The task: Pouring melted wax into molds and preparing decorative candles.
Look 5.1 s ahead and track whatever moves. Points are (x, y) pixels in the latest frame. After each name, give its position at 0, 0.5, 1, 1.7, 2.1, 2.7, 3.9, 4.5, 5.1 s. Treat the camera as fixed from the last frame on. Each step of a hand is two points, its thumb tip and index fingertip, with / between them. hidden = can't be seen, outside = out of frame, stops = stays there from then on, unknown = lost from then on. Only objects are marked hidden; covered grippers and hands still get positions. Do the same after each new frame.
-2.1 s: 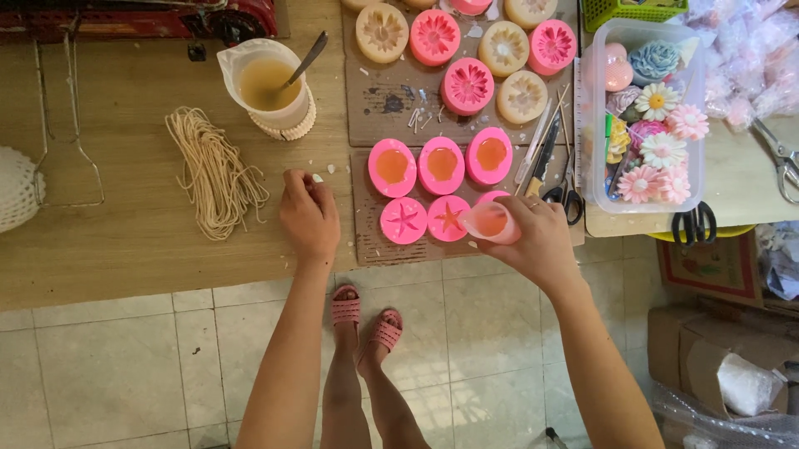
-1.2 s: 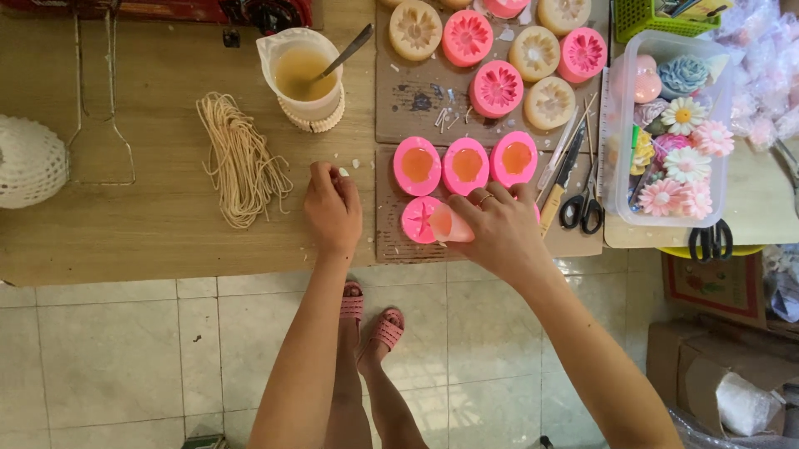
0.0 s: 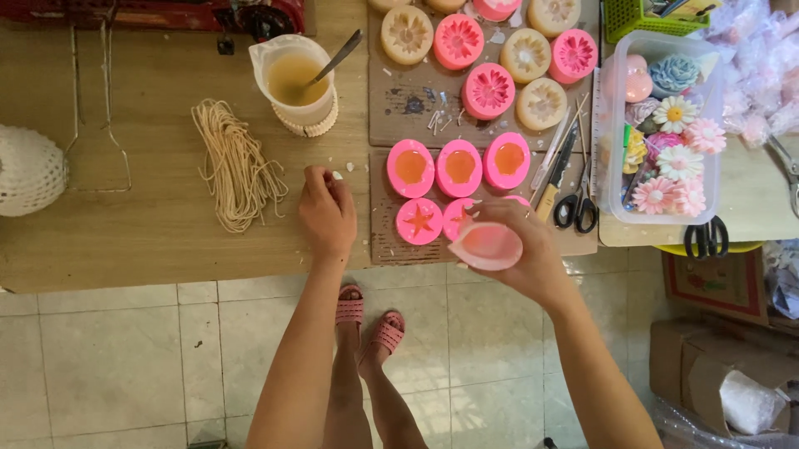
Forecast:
small pink pouring cup: (488, 246) (549, 325) (600, 316) outside outside outside stops
white measuring cup of yellow wax: (296, 80) (296, 80) (296, 80) (296, 80) (296, 80) (296, 80) (282, 87) (290, 101) (286, 99)
metal spoon: (333, 61) (333, 61) (333, 61) (333, 61) (333, 61) (333, 61) (284, 66) hidden hidden
left hand: (339, 177)/(330, 176) (333, 179)/(328, 173) (336, 190)/(330, 185) (352, 218)/(346, 211) (355, 228)/(349, 223) (360, 215)/(354, 209) (331, 144)/(273, 94) stops
right hand: (466, 262)/(477, 215) (521, 336)/(546, 296) (570, 323)/(609, 293) outside outside outside (303, 81)/(306, 84) (278, 73)/(279, 80) (289, 96)/(294, 97)

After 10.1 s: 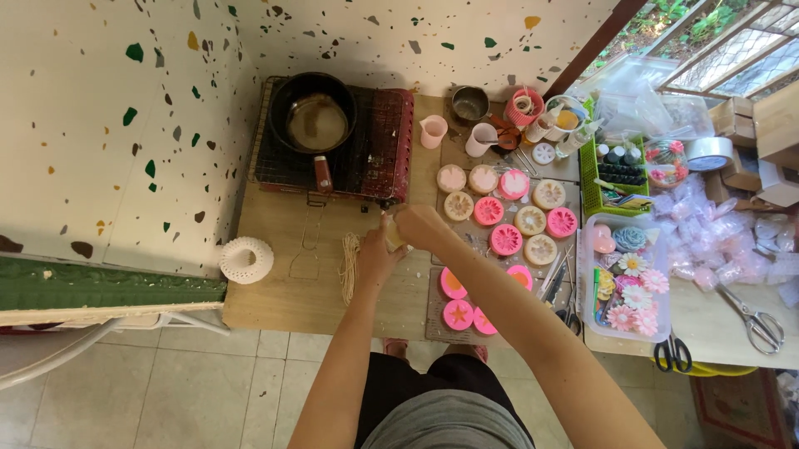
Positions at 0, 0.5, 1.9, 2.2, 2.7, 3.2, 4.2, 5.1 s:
white measuring cup of yellow wax: (393, 232) (394, 231) (391, 233) (392, 234) (393, 233) (392, 235) (399, 233) (409, 225)
translucent pale pink cup: (481, 138) (481, 138) (481, 138) (481, 138) (481, 138) (481, 138) (481, 138) (491, 161)
left hand: (409, 249)/(383, 212) (410, 249)/(384, 211) (409, 248)/(383, 212) (410, 248)/(382, 213) (409, 249)/(384, 213) (406, 251)/(381, 213) (404, 251)/(381, 213) (390, 298)/(376, 282)
right hand: (403, 229)/(402, 225) (399, 227)/(405, 228) (399, 233)/(396, 225) (402, 231)/(398, 223) (402, 230)/(403, 229) (398, 234)/(402, 231) (434, 226)/(430, 210) (506, 161)/(503, 153)

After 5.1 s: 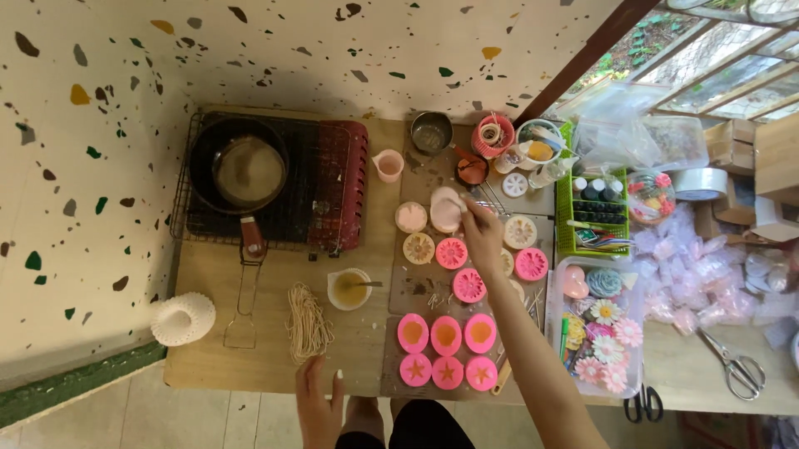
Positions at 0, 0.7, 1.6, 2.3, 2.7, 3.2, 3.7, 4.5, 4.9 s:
metal spoon: (366, 284) (366, 284) (366, 284) (366, 284) (366, 284) (355, 285) (384, 276) (344, 292) (347, 298)
translucent pale pink cup: (447, 213) (370, 387) (374, 371) (363, 337) (369, 349) stops
thin metal stirrer: hidden (374, 372) (370, 384) (371, 335) (364, 336) (355, 337) stops
left hand: (336, 374)/(319, 357) (378, 384)/(367, 354) (366, 337)/(380, 346) (362, 348)/(356, 323) (370, 342)/(372, 334) (358, 337)/(357, 329) (349, 345)/(349, 337) stops
right hand: (466, 211)/(463, 199) (392, 370)/(383, 361) (382, 387)/(377, 372) (373, 344)/(376, 316) (383, 355)/(373, 331) (360, 285)/(362, 282) (393, 286)/(400, 275) (352, 286)/(350, 277) (352, 292)/(357, 291)

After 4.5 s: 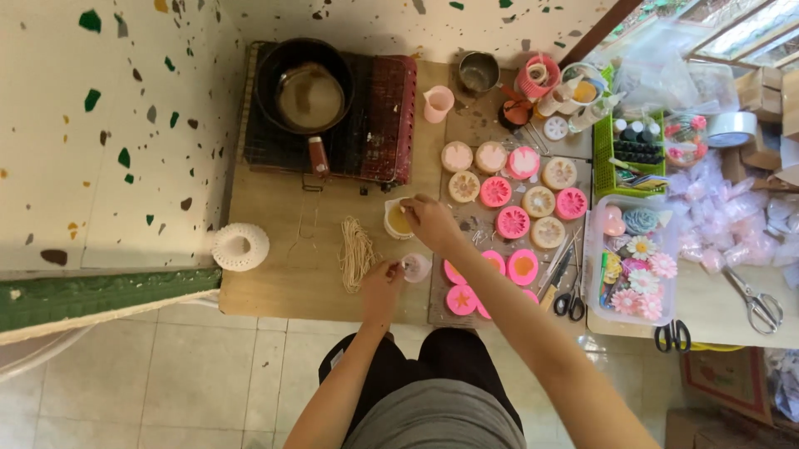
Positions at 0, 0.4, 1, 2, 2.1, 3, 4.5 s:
metal spoon: (404, 211) (406, 217) (408, 214) hidden hidden (409, 207) (425, 214)
pink flower mold with pale wax: (523, 163) (523, 163) (523, 163) (523, 163) (523, 163) (523, 163) (539, 170)
left hand: (401, 266)/(398, 262) (401, 262)/(395, 259) (393, 242)/(386, 219) (409, 240)/(395, 209) (410, 240)/(394, 209) (391, 254)/(373, 232) (418, 354)/(415, 346)
right hand: (410, 208)/(407, 200) (410, 213)/(413, 214) (410, 214)/(410, 215) (415, 210)/(415, 208) (411, 212)/(413, 212) (412, 203)/(410, 202) (527, 181)/(531, 180)

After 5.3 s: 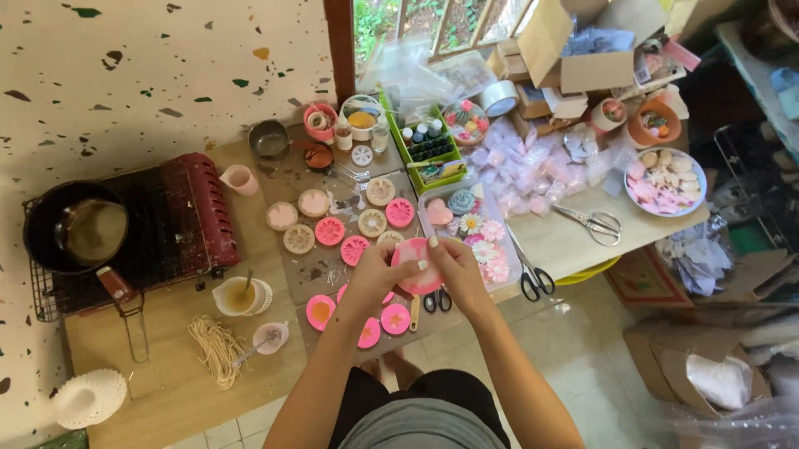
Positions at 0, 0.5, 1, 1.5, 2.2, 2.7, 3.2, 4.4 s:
pink flower mold with pale wax: (417, 266) (435, 268) (570, 249) (792, 197) outside outside (796, 152) outside
left hand: (418, 263)/(419, 257) (430, 266)/(429, 261) (533, 254)/(527, 254) (711, 219)/(701, 220) (791, 178)/(779, 188) (756, 185)/(744, 194) (756, 181)/(743, 185) outside/(795, 165)
right hand: (431, 241)/(422, 257) (452, 245)/(439, 258) (557, 250)/(532, 262) (757, 224)/(726, 229) outside/(796, 180) (771, 183)/(758, 185) (768, 189)/(761, 192) outside/(785, 175)

